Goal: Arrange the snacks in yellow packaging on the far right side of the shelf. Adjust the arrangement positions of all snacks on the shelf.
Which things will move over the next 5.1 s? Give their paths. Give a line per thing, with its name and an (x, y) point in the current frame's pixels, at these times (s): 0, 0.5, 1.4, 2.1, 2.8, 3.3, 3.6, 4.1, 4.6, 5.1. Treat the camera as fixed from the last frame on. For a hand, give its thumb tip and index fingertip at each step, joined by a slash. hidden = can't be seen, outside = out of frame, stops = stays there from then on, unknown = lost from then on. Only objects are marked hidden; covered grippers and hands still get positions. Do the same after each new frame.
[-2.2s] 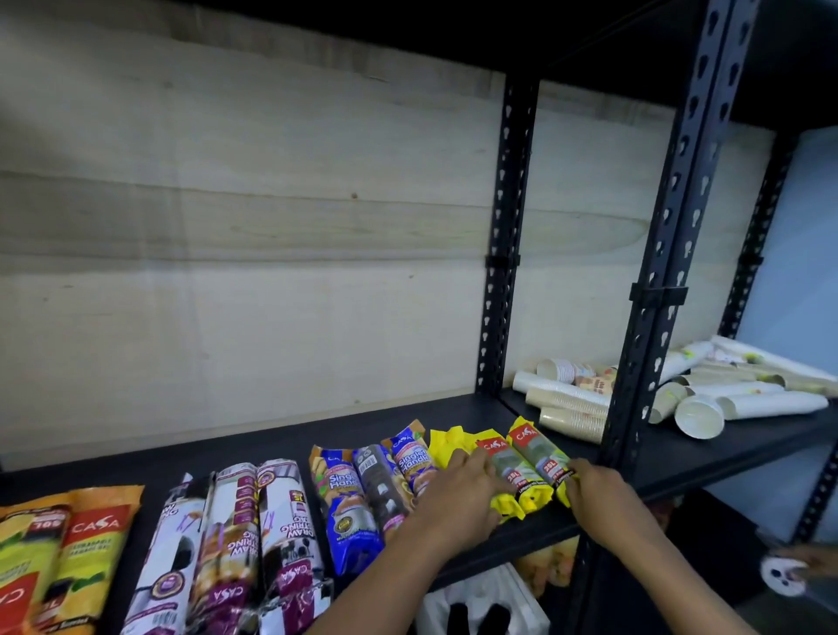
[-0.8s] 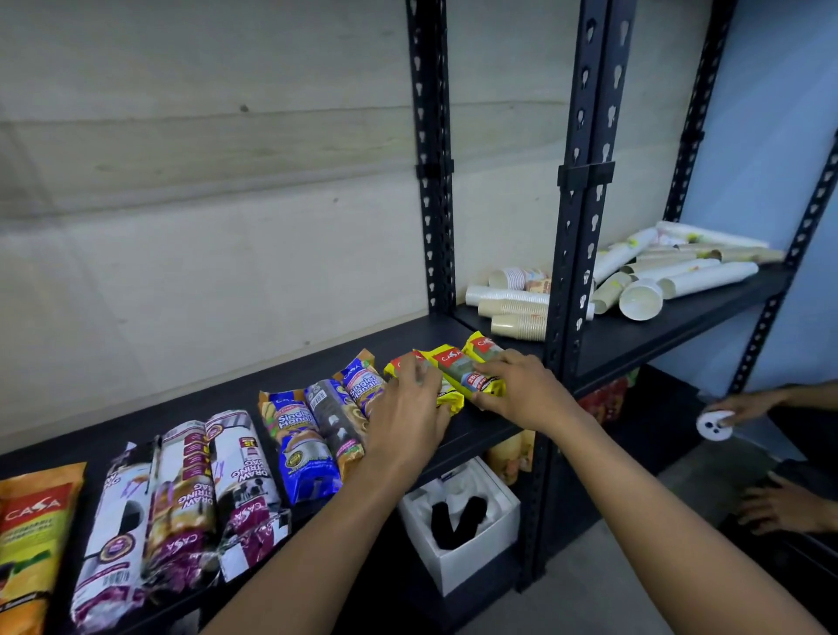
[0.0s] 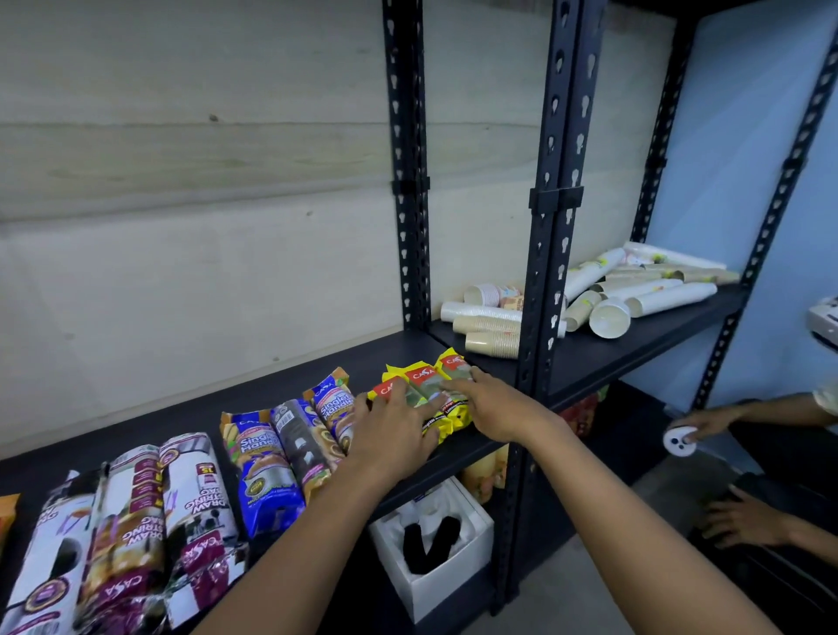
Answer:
yellow CASA packet: (457, 373) (458, 378) (470, 387) stops
blue and gold packet: (306, 448) (306, 448) (292, 419) (306, 454) (303, 415) (315, 452) (312, 451) (295, 447) (296, 455) (293, 456)
blue and gold packet: (261, 471) (261, 471) (248, 448) (258, 472) (241, 483) (224, 488) (222, 488) (236, 476) (214, 482) (191, 487)
left hand: (437, 425)/(441, 390) (439, 430)/(439, 396) (381, 456)/(367, 402) (308, 530)/(276, 437) (291, 520)/(266, 441) (280, 513)/(261, 440) (294, 515)/(279, 440) (309, 512)/(299, 442) (312, 506)/(300, 454) (318, 515)/(303, 448)
right hand: (477, 406)/(440, 379) (456, 403)/(448, 378) (401, 419)/(395, 382) (333, 514)/(312, 446) (288, 344)/(286, 344) (279, 394)/(276, 407) (281, 387)/(287, 379) (305, 446)/(316, 423) (308, 453)/(314, 424) (308, 454)/(315, 424)

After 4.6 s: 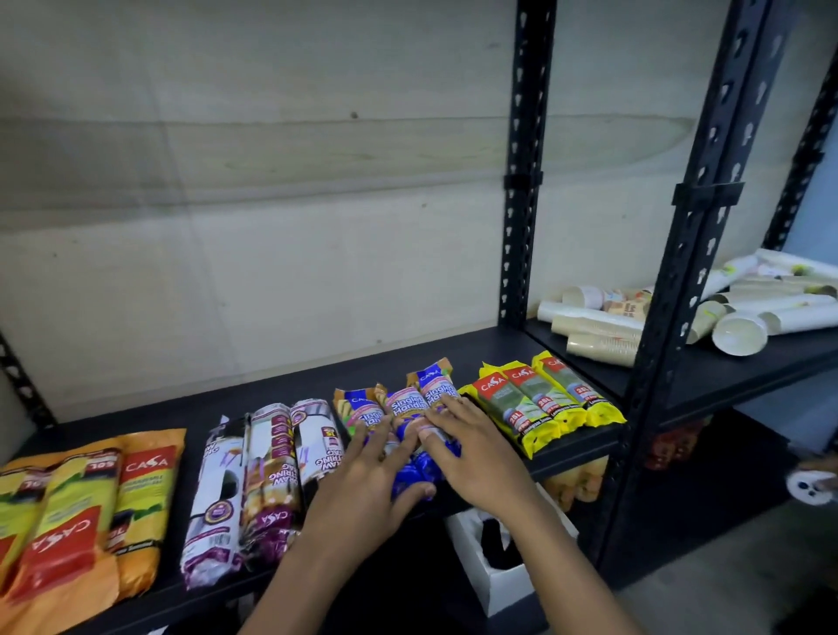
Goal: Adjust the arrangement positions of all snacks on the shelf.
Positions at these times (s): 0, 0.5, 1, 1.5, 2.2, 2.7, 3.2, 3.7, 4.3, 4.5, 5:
blue and gold packet: (414, 429) (414, 430) (412, 430) (409, 433) (392, 448) stops
blue and gold packet: (376, 439) (374, 438) (372, 442) (366, 452) (347, 471) stops
white and purple roll pack: (270, 481) (270, 481) (270, 481) (270, 481) (269, 479) (270, 490) (246, 477) (223, 484) (226, 439) (259, 455) (267, 489)
white and purple roll pack: (318, 452) (318, 452) (318, 452) (318, 452) (317, 464) (320, 461) (295, 457) (282, 470) (289, 415) (313, 433) (319, 462)
left hand: (433, 478)/(414, 430) (439, 487)/(418, 425) (436, 488)/(418, 425) (423, 500)/(397, 419) (289, 573)/(277, 483) (268, 568)/(279, 504) (241, 509)/(212, 464) (253, 516)/(193, 465) (205, 362)/(157, 340) (253, 372)/(209, 370) (267, 420)/(256, 440)
right hand: (424, 430)/(426, 404) (425, 430)/(426, 405) (427, 431)/(429, 406) (420, 431)/(425, 399) (327, 596)/(307, 499) (347, 552)/(317, 502) (295, 483)/(293, 445) (284, 505)/(251, 450) (283, 356)/(269, 353) (308, 369)/(298, 366) (310, 403)/(311, 377)

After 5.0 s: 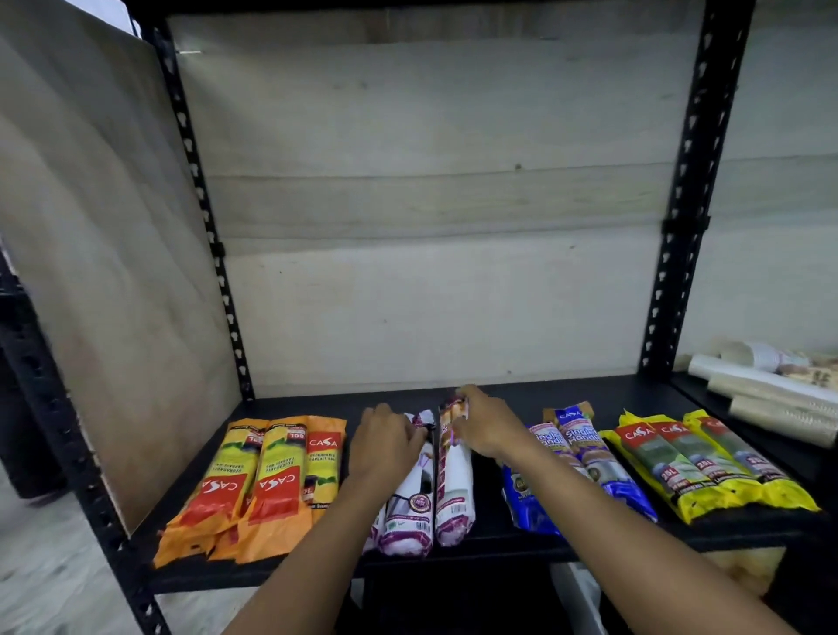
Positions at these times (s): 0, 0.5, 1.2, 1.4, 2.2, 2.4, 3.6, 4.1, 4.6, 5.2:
white and purple roll pack: (410, 487) (407, 485) (411, 479) (411, 479) (412, 476) (416, 472) (413, 470) (346, 469) stops
white and purple roll pack: (454, 474) (473, 481) (464, 470) (459, 477) (455, 470) stops
orange and yellow CASA packet: (219, 487) (219, 487) (219, 487) (219, 487) (219, 487) (219, 487) (219, 487) (219, 487) (229, 480) (301, 456)
orange and yellow CASA packet: (278, 487) (278, 487) (278, 487) (278, 487) (278, 487) (278, 487) (278, 487) (278, 487) (273, 485) (366, 455)
left hand: (418, 426)/(406, 441) (423, 550)/(411, 482) (427, 547)/(410, 479) (433, 550)/(417, 483) (429, 554)/(415, 473) (425, 542)/(418, 472) (426, 537)/(418, 473) (314, 530)/(301, 467) (241, 503)/(228, 465) (310, 481)/(295, 446)
right hand: (458, 418)/(457, 394) (472, 419)/(465, 417) (461, 526)/(450, 487) (458, 525)/(450, 466) (430, 535)/(445, 456) (429, 536)/(435, 463) (434, 530)/(437, 462) (335, 514)/(342, 462) (242, 505)/(271, 454) (357, 466)/(369, 424)

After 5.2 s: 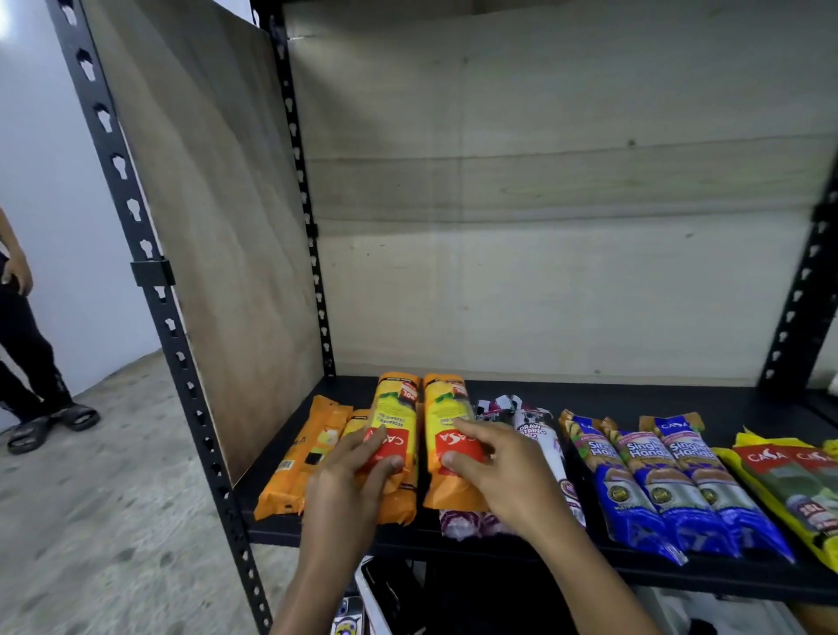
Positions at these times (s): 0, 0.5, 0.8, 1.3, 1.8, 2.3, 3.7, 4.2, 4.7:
orange and yellow CASA packet: (390, 435) (490, 453) (491, 453) (463, 460) stops
orange and yellow CASA packet: (452, 443) (542, 467) stops
orange and yellow CASA packet: (304, 456) (304, 456) (304, 456) (304, 456) (304, 452) (288, 433) (307, 450) (306, 457) (302, 457)
orange and yellow CASA packet: (354, 429) (354, 429) (354, 429) (354, 429) (354, 429) (346, 461) (334, 453) (335, 439) (352, 433)
left hand: (399, 461)/(383, 424) (496, 478)/(485, 440) (503, 485)/(491, 447) (339, 485)/(345, 454) (289, 523)/(313, 481) (272, 439)/(256, 426) (292, 484)/(288, 464) (301, 490)/(292, 464) (299, 492)/(293, 465)
right hand: (445, 452)/(456, 411) (537, 474)/(544, 436) (530, 477)/(538, 442) (410, 469)/(412, 446) (323, 530)/(335, 460) (350, 503)/(343, 474) (332, 480)/(335, 469) (339, 345)/(324, 332) (359, 362)/(365, 368)

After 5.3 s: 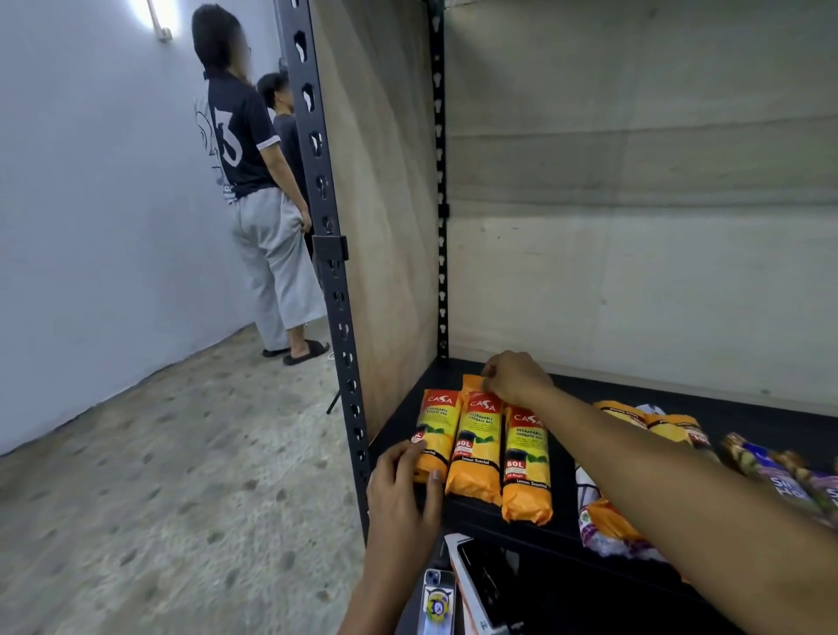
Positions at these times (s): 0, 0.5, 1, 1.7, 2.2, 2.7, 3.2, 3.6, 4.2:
orange and yellow CASA packet: (615, 471) (615, 471) (615, 471) (615, 471) (615, 471) (654, 478) (647, 478) (587, 448) (474, 427)
orange and yellow CASA packet: (710, 501) (710, 501) (710, 501) (710, 501) (710, 501) (708, 503) (708, 504) (699, 475) (602, 393)
orange and yellow CASA packet: (436, 433) (445, 423) (453, 426) (457, 427) (460, 449) stops
orange and yellow CASA packet: (478, 440) (482, 440) (489, 441) (493, 441) (500, 450) stops
orange and yellow CASA packet: (526, 461) (532, 454) (535, 449) (535, 447) (557, 453) stops
left hand: (437, 472)/(426, 445) (478, 474)/(473, 435) (486, 475)/(483, 436) (490, 474)/(485, 433) (521, 452)/(522, 436) (596, 423)/(631, 411) (646, 432)/(610, 388) (579, 400)/(550, 376) (433, 431)/(407, 427)
right hand: (479, 384)/(486, 371) (502, 496)/(511, 446) (505, 483)/(520, 441) (504, 487)/(514, 447) (590, 462)/(577, 424) (750, 471)/(742, 464) (682, 481)/(702, 494) (706, 459)/(706, 442) (635, 403)/(626, 374)

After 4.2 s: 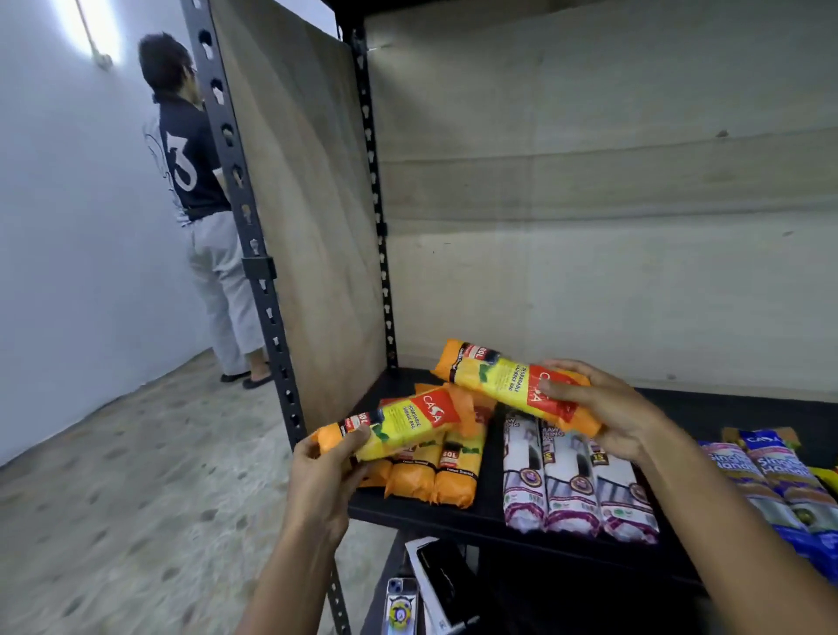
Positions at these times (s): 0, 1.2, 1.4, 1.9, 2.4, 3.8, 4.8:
white and purple roll pack: (570, 474) (570, 474) (570, 474) (570, 474) (570, 474) (570, 474) (563, 458)
white and purple roll pack: (621, 487) (621, 487) (621, 487) (621, 487) (621, 487) (621, 487) (612, 462)
orange and yellow CASA packet: (395, 423) (378, 419) (384, 420) (386, 420) (391, 424) (400, 423) (395, 435)
orange and yellow CASA packet: (517, 386) (453, 418) (444, 430) (439, 437) stops
left hand: (367, 433)/(346, 433) (366, 430)/(347, 463) (375, 424)/(362, 458) (389, 433)/(374, 409) (389, 470)/(394, 413) (399, 418)/(388, 394) (563, 501)/(560, 471)
right hand: (540, 392)/(537, 368) (450, 368)/(463, 368) (436, 382)/(451, 384) (438, 399)/(459, 377) (424, 494)/(432, 417) (455, 413)/(482, 381) (582, 486)/(590, 457)

